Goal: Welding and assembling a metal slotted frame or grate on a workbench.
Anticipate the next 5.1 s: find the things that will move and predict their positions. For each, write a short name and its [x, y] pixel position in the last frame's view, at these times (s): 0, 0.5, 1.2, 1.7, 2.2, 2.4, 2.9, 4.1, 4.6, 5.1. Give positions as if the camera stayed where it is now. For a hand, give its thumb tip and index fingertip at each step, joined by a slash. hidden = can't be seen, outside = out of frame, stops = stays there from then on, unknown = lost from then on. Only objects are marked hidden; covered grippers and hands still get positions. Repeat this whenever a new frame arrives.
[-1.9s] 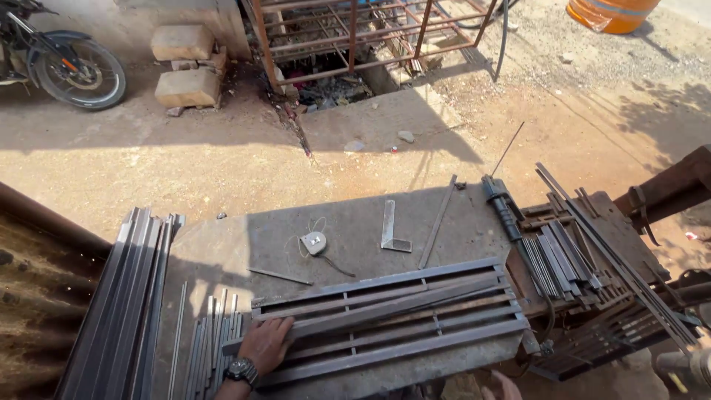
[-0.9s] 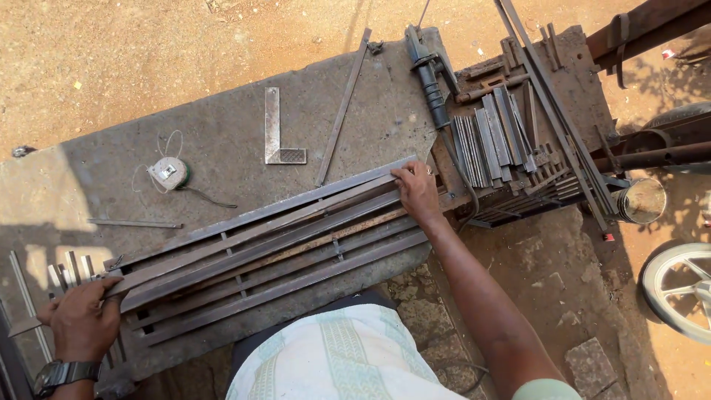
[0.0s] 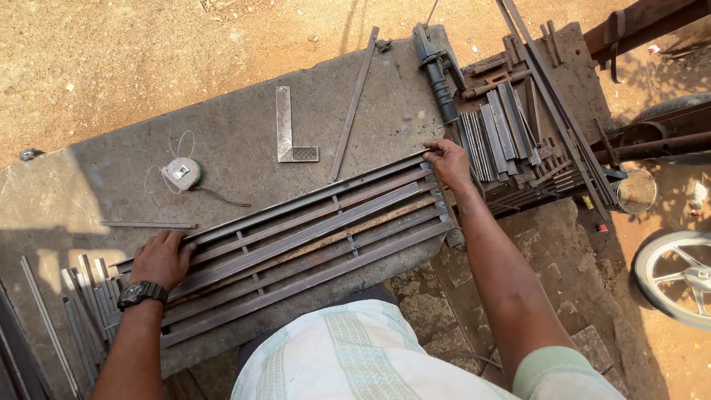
long steel angle bar: [272, 208] [281, 211] [285, 218] stops
long steel angle bar: [280, 241] [280, 241] [280, 242] [303, 294] [298, 291] [298, 291] [305, 284] [329, 272] [352, 254] [355, 252]
left hand: [188, 245]/[182, 235] [185, 250]/[185, 236] [148, 315]/[133, 301] unknown
right hand: [424, 156]/[425, 144] [425, 159]/[423, 150] [432, 185]/[431, 181] [457, 234]/[458, 230] [458, 234]/[458, 225] [458, 233]/[458, 225] [459, 231]/[454, 222] [465, 225]/[465, 214] [482, 192]/[481, 183] [482, 179]/[477, 168]

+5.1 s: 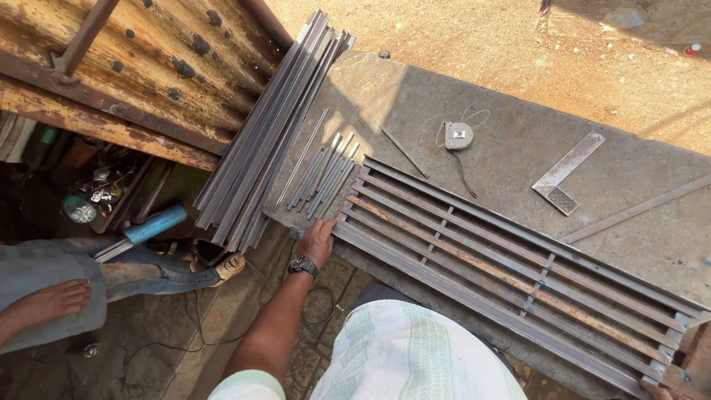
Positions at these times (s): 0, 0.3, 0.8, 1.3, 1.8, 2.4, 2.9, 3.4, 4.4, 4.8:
long steel angle bar: [483, 307] [473, 306] [469, 294] [461, 297] [461, 297] [454, 294] [449, 295] [436, 285] [433, 283] [434, 296]
left hand: [330, 238]/[334, 221] [327, 237]/[331, 221] [341, 235]/[337, 211] [448, 314]/[412, 275] [432, 354]/[436, 355] [401, 267]/[408, 256] [392, 270]/[403, 263] [388, 263]/[403, 254] [320, 221]/[304, 203] [322, 226]/[309, 213]
right hand: [663, 388]/[671, 376] outside/[641, 385] [611, 382]/[646, 373] [537, 351]/[585, 376] [444, 364]/[439, 335] [546, 360]/[549, 357] [541, 360]/[542, 342] [542, 363]/[543, 345] outside/[616, 398] outside

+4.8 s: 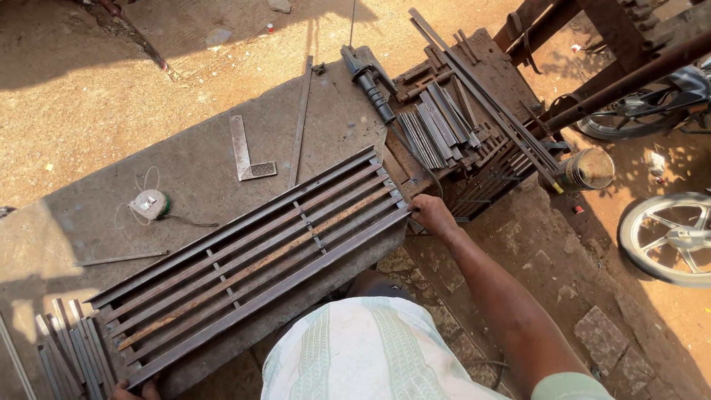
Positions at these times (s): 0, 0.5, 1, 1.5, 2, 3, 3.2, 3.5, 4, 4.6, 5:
long steel angle bar: [276, 292] [276, 285] [308, 242] stops
short steel angle piece: hidden hidden [457, 123] [451, 125] [417, 167] [386, 175] stops
left hand: [157, 366]/[130, 374] [152, 377]/[120, 381] [184, 373]/outside [302, 244]/[273, 217] [361, 152]/[360, 145] [359, 147]/[373, 138] [361, 152]/[372, 147] [357, 145]/[367, 139] [359, 150]/[366, 140] [359, 147]/[366, 137] [356, 144]/[361, 141]
right hand: [411, 216]/[410, 209] [415, 215]/[415, 208] [459, 147]/[467, 141] [462, 151]/[464, 145] [425, 190]/[426, 186] [397, 198]/[401, 188] [396, 197]/[399, 187] [408, 212]/[410, 200] [400, 210]/[402, 204] stops

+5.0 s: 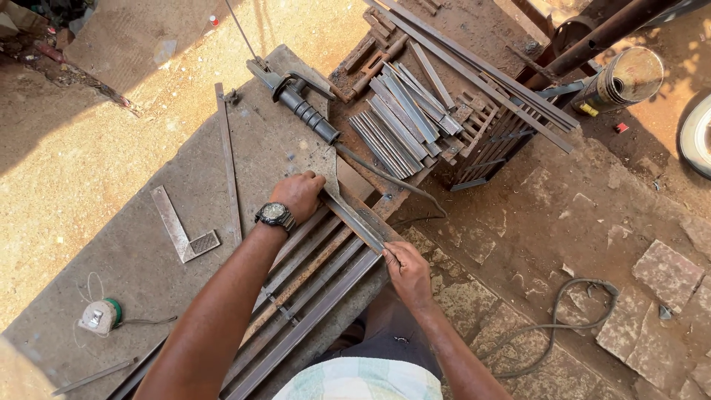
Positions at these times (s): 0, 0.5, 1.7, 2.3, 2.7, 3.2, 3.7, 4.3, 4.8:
short steel angle piece: [354, 222] [355, 220] [349, 232] [346, 225] [349, 224] [348, 222] [347, 222] [347, 226] [338, 216]
left hand: [313, 194]/[319, 185] [310, 192]/[316, 187] [311, 209]/[311, 199] [312, 203]/[317, 187] [316, 201]/[320, 184] [316, 202]/[319, 183] [313, 199]/[318, 183] [311, 202]/[316, 185] [334, 235]/[323, 217]
right hand: [384, 254]/[385, 247] [385, 252]/[385, 248] [376, 267]/[377, 252] [377, 261]/[380, 247] [379, 260]/[378, 249] [380, 256]/[379, 245] [379, 257]/[377, 247] [378, 256]/[377, 246] [374, 254]/[373, 240]

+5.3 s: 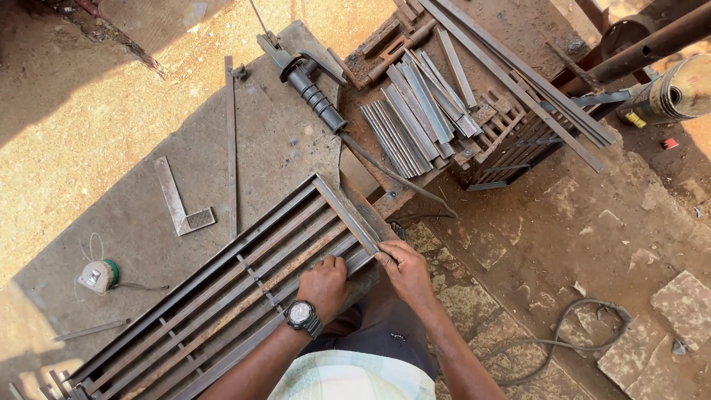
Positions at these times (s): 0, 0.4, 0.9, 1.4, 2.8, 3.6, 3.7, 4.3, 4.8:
long steel angle bar: [258, 339] [255, 341] [250, 364] stops
short steel angle piece: [347, 214] [346, 214] [355, 223] [355, 223] [355, 231] [356, 232] stops
welding electrode holder: [303, 83] [303, 83] [303, 83] [307, 107] [440, 286] [401, 298] [404, 300] [397, 310] [384, 266]
left hand: [347, 284]/[336, 271] [345, 285]/[335, 269] [350, 241]/[318, 215] [354, 232]/[293, 210] [356, 240]/[300, 213] stops
right hand: [377, 257]/[379, 246] [376, 258]/[377, 247] [380, 254]/[387, 237] [331, 139]/[339, 110] [457, 300]/[471, 262] [426, 311]/[439, 256] [433, 315]/[446, 267] [435, 322]/[445, 261] [438, 279]/[455, 230]

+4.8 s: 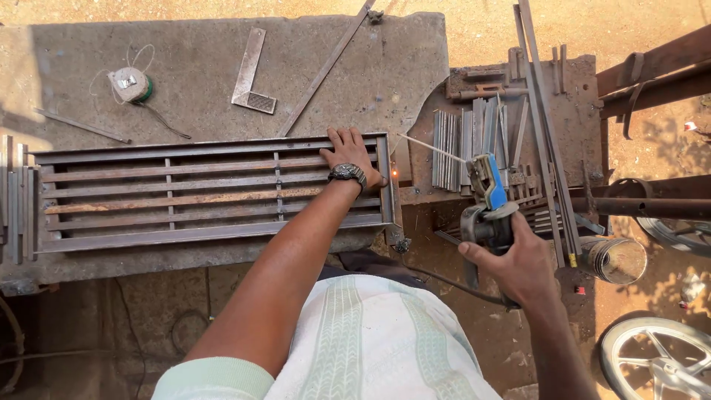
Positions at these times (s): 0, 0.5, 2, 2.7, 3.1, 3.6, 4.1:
welding electrode holder: [493, 208] [481, 182] [483, 180] [488, 176] [483, 180] [498, 187] [457, 316]
right hand: [463, 248]/[495, 221] [459, 229]/[497, 196] [463, 228]/[498, 189] [467, 226]/[514, 179] [460, 227]/[506, 185] [467, 228]/[498, 196] [411, 326]/[443, 309]

